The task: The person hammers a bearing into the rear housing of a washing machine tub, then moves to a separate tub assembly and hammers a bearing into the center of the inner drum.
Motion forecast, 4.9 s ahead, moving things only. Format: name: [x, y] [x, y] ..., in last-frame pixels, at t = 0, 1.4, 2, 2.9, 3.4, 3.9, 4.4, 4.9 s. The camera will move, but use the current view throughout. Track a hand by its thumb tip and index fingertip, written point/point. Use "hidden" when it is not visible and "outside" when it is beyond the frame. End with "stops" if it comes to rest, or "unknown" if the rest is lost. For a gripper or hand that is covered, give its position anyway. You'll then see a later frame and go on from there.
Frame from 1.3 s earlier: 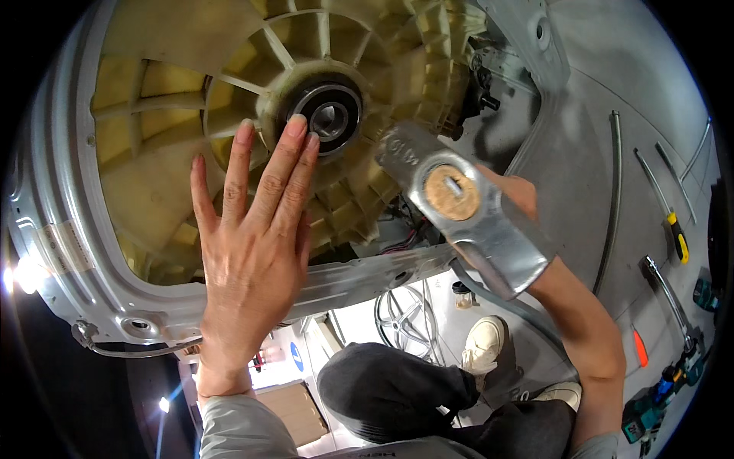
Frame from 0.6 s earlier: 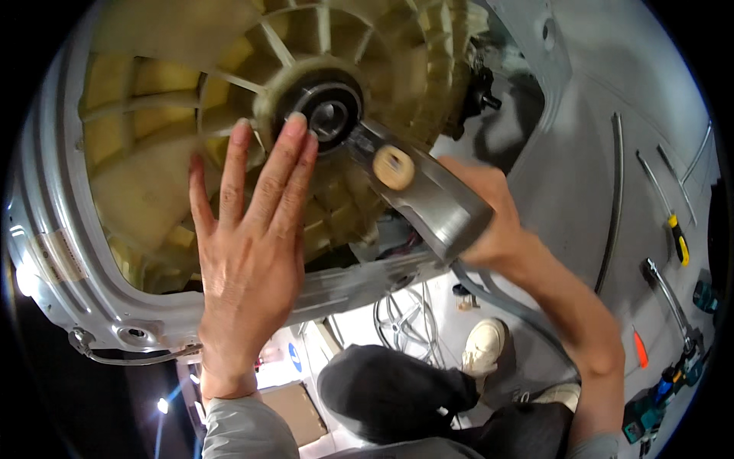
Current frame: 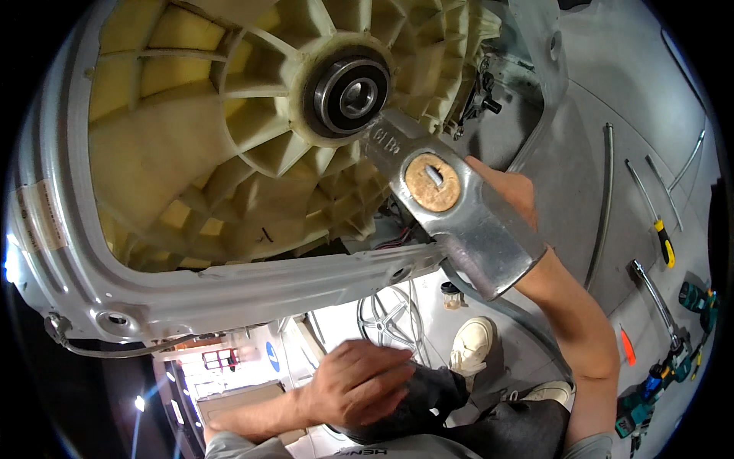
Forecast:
steel sledgehammer with wooden handle: [450, 201] [452, 124] [452, 178] [515, 227] [547, 191] [513, 224] [517, 354] [545, 355]
left hand: [395, 383]/[407, 365] [379, 402]/[379, 376] [381, 412]/[382, 388] [381, 414]/[381, 387] [383, 417]/[382, 391] [370, 422]/[365, 390] [381, 442]/[376, 406] [389, 425]/[390, 407]
right hand: [429, 210]/[450, 194] [435, 185]/[437, 156] [403, 207]/[422, 174] [443, 226]/[454, 188] [474, 199]/[472, 208] [480, 246]/[490, 237] [519, 375]/[525, 369] [532, 379]/[536, 377]

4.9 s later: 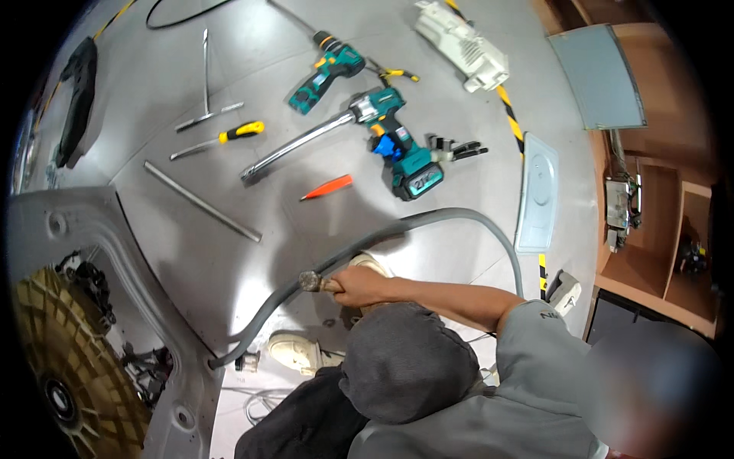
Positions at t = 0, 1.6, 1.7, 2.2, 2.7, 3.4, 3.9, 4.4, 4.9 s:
steel sledgehammer with wooden handle: [315, 282] [345, 255] [346, 256] [353, 265] [358, 262] [344, 272] [342, 266] [348, 258] [352, 261]
left hand: outside [223, 439]/[208, 420] [223, 438]/[209, 420] [309, 444]/[285, 420] [318, 412]/[299, 390] [315, 375]/[293, 365] [318, 388]/[298, 378] stops
right hand: [337, 297]/[339, 291] [354, 274]/[357, 265] [354, 274]/[358, 265] [364, 283]/[365, 274] [367, 279]/[370, 271] [357, 291]/[358, 291] [357, 283]/[359, 278] [361, 277]/[364, 269] [364, 277]/[366, 269]

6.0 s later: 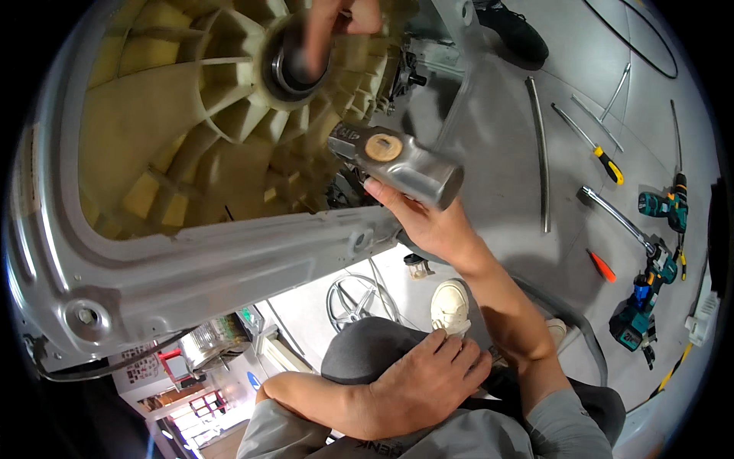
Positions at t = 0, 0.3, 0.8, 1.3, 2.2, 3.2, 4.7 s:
steel sledgehammer with wooden handle: [396, 164] [399, 128] [380, 113] [403, 120] [368, 161] [411, 66] [402, 52]
left hand: [472, 390]/[485, 359] [457, 379]/[477, 348] [456, 371]/[476, 342] [461, 365]/[479, 336] [456, 368]/[471, 339] [442, 275]/[431, 218] [260, 149]/[240, 96]
right hand: [368, 191]/[370, 167] [352, 147]/[358, 130] [342, 125]/[348, 108] [361, 128]/[368, 115] [341, 152]/[350, 142] [369, 104]/[365, 86] [368, 67]/[373, 53]

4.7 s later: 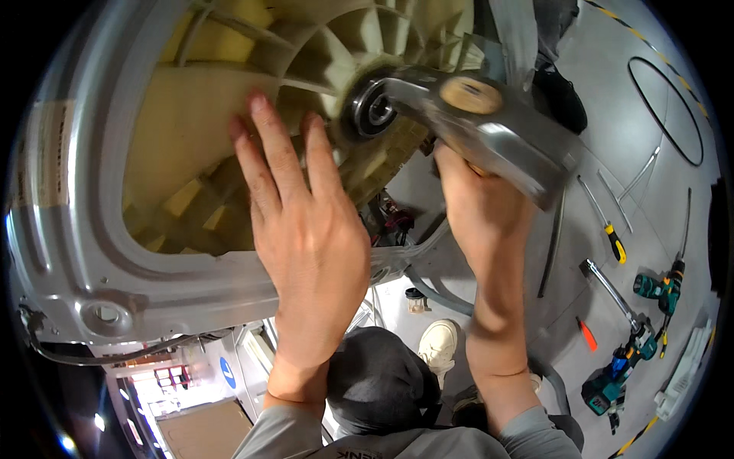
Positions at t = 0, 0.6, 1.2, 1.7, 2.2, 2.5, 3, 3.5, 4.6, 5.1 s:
steel sledgehammer with wooden handle: [482, 126] [498, 131] [492, 181] [443, 161] [460, 195] [400, 180] [512, 184] [520, 172] [513, 156] [518, 165]
right hand: [446, 131]/[454, 118] [451, 136]/[454, 123] [445, 181]/[454, 164] [411, 163]/[419, 152] [413, 190]/[425, 175] [390, 187]/[409, 171] [436, 192]/[451, 159] [450, 171]/[455, 150] [458, 138]/[464, 127] [462, 149]/[469, 133]

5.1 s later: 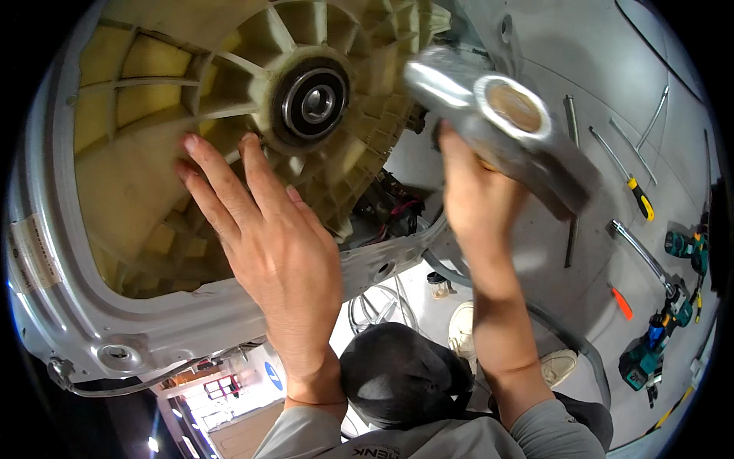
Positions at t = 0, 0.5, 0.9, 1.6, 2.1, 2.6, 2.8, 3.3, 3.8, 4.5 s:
steel sledgehammer with wooden handle: [502, 129] [488, 180] [446, 152] [446, 205] [415, 217] [435, 195] [432, 128] [425, 119] [521, 123] [417, 82]
right hand: [431, 123]/[436, 102] [436, 179]/[441, 159] [402, 151]/[408, 138] [397, 197]/[413, 187] [380, 206]/[404, 197] [384, 193]/[413, 174] [367, 144]/[386, 113] [364, 139]/[383, 104] [445, 126]/[458, 108] [391, 114]/[405, 99]

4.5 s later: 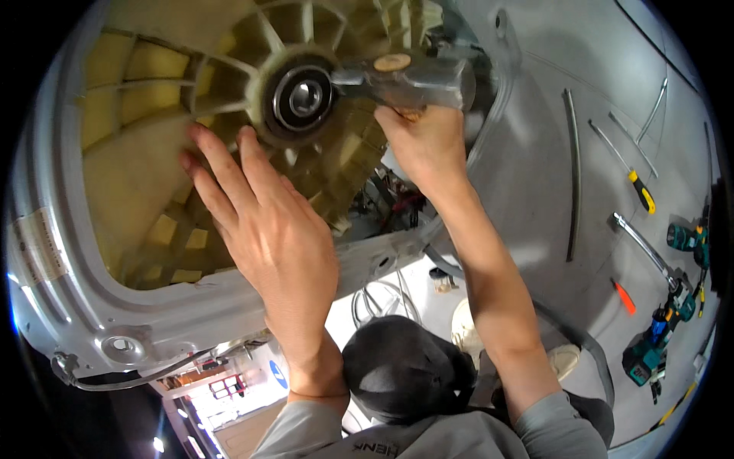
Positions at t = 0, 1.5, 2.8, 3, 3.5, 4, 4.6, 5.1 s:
steel sledgehammer with wooden handle: [404, 84] [401, 129] [386, 169] [377, 170] [446, 178] [467, 165] [483, 122] [473, 100]
left hand: [274, 187]/[247, 133] [275, 188]/[248, 136] [270, 196]/[250, 135] [271, 197]/[251, 136] [244, 211]/[194, 162] [253, 204]/[200, 154] [268, 201]/[206, 153] [277, 197]/[214, 150]
right hand: [380, 115]/[393, 101] [383, 146]/[387, 138] [353, 179]/[370, 159] [355, 182]/[369, 166] [368, 175]/[386, 152] [374, 166]/[385, 146] [396, 143]/[407, 120] [412, 118]/[414, 105]

